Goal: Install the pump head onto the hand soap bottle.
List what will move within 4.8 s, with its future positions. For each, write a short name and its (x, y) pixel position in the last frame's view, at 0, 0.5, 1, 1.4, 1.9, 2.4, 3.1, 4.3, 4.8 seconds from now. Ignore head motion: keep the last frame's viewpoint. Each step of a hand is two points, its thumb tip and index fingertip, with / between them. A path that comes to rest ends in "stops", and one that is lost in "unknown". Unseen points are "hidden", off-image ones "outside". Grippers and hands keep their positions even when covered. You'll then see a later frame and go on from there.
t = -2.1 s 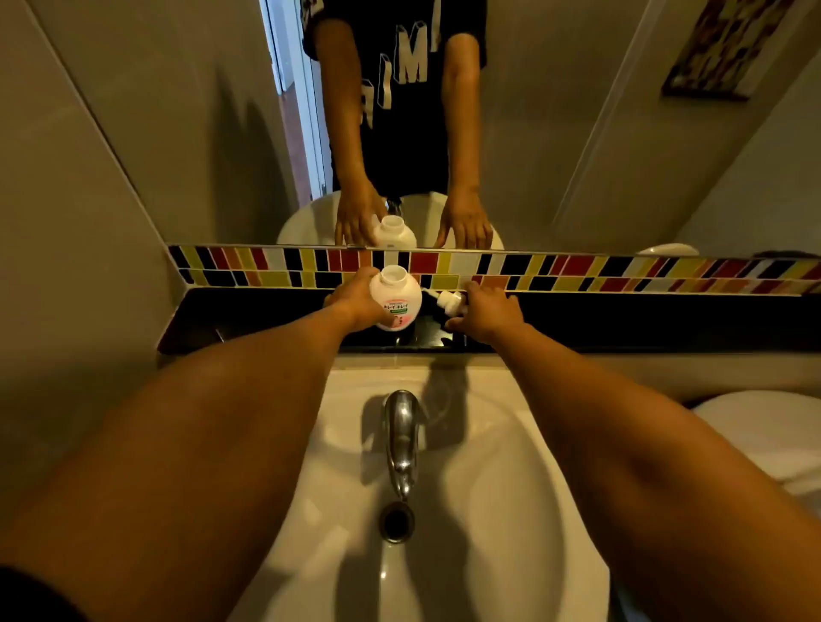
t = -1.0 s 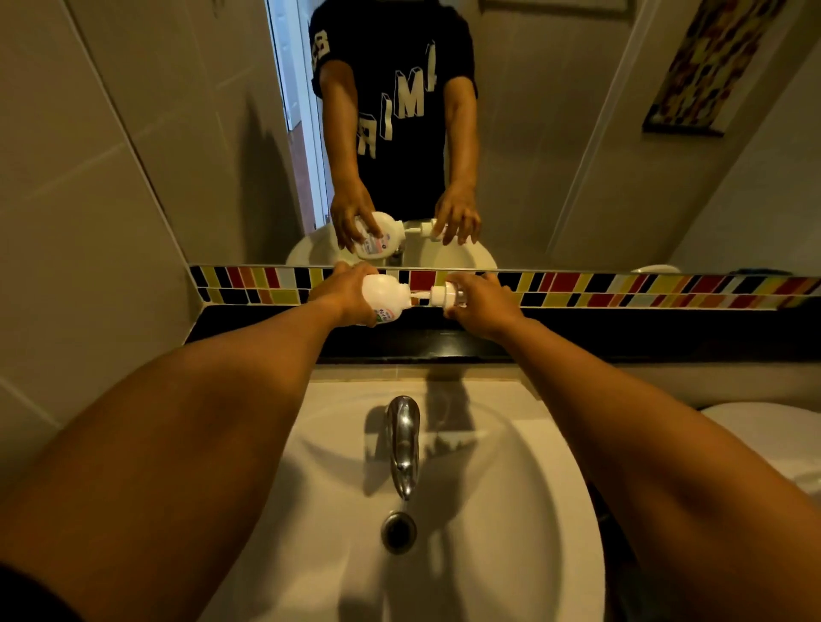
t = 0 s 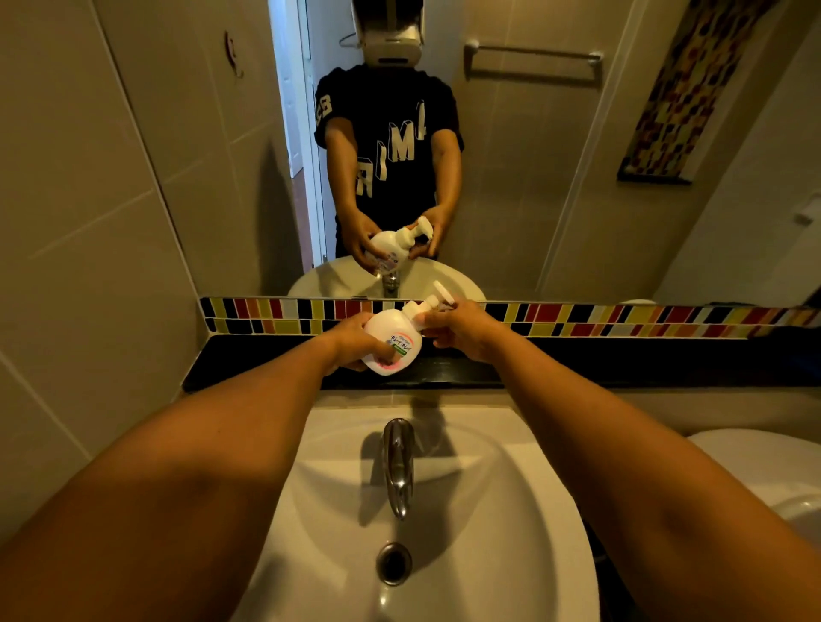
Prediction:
left hand: (396, 360)/(386, 329) (397, 351)/(390, 326) (389, 352)/(385, 328) (393, 354)/(389, 331) (393, 349)/(387, 330) (396, 352)/(395, 343) (405, 356)/(403, 342) (399, 348)/(395, 334) (395, 351)/(392, 335)
right hand: (418, 321)/(421, 311) (412, 305)/(411, 311) (408, 311)/(406, 312) (411, 317)/(409, 314) (414, 308)/(413, 311) (415, 309)/(414, 308) (412, 296)/(426, 312) (419, 305)/(415, 309) (414, 311)/(413, 315)

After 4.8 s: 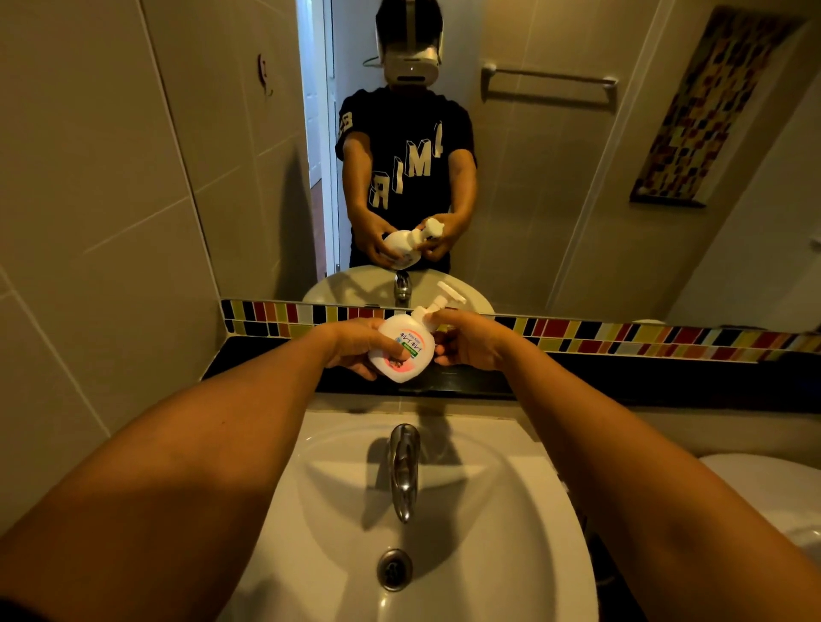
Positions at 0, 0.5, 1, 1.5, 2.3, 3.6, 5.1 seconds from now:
white hand soap bottle: (403, 348) (402, 346) (406, 348) (406, 347) (408, 348) (414, 352) (423, 346)
white pump head: (437, 303) (437, 302) (440, 301) (441, 304) (447, 304) (450, 303) (457, 311)
left hand: (405, 357)/(403, 342) (404, 357)/(402, 342) (408, 358)/(406, 342) (407, 357)/(405, 341) (410, 358)/(409, 341) (415, 357)/(413, 348) (430, 360)/(420, 333)
right hand: (425, 319)/(424, 324) (425, 316)/(422, 322) (428, 317)/(427, 323) (427, 317)/(426, 325) (426, 307)/(427, 329) (427, 309)/(433, 324) (436, 311)/(442, 321)

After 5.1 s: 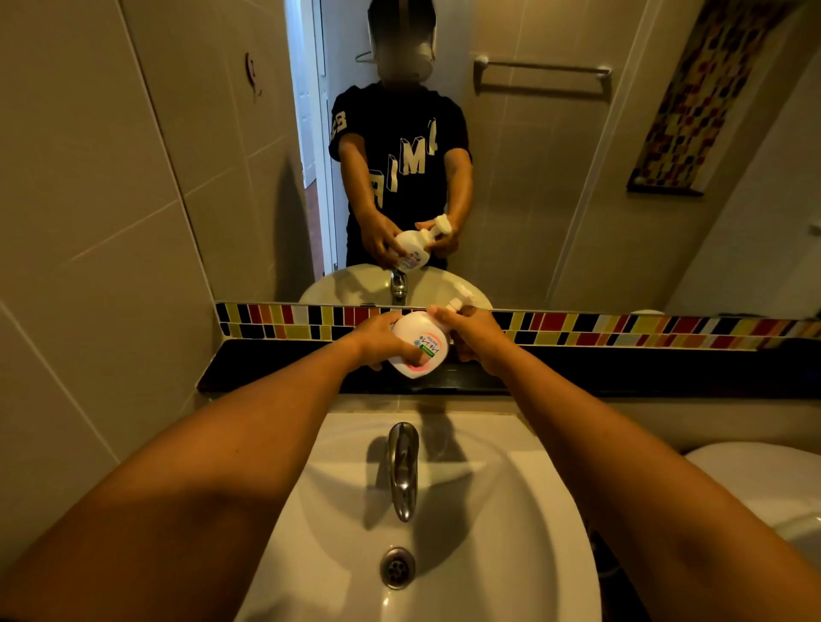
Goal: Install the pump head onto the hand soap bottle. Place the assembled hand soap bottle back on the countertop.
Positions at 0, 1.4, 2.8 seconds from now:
white hand soap bottle: (418, 344) (404, 355) (406, 346)
white pump head: (452, 308) (419, 312) (408, 313)
left hand: (425, 358)/(415, 331) (410, 373)/(397, 347) (406, 362)/(391, 335)
right hand: (430, 308)/(437, 318) (431, 303)/(421, 309) (412, 360)/(418, 337)

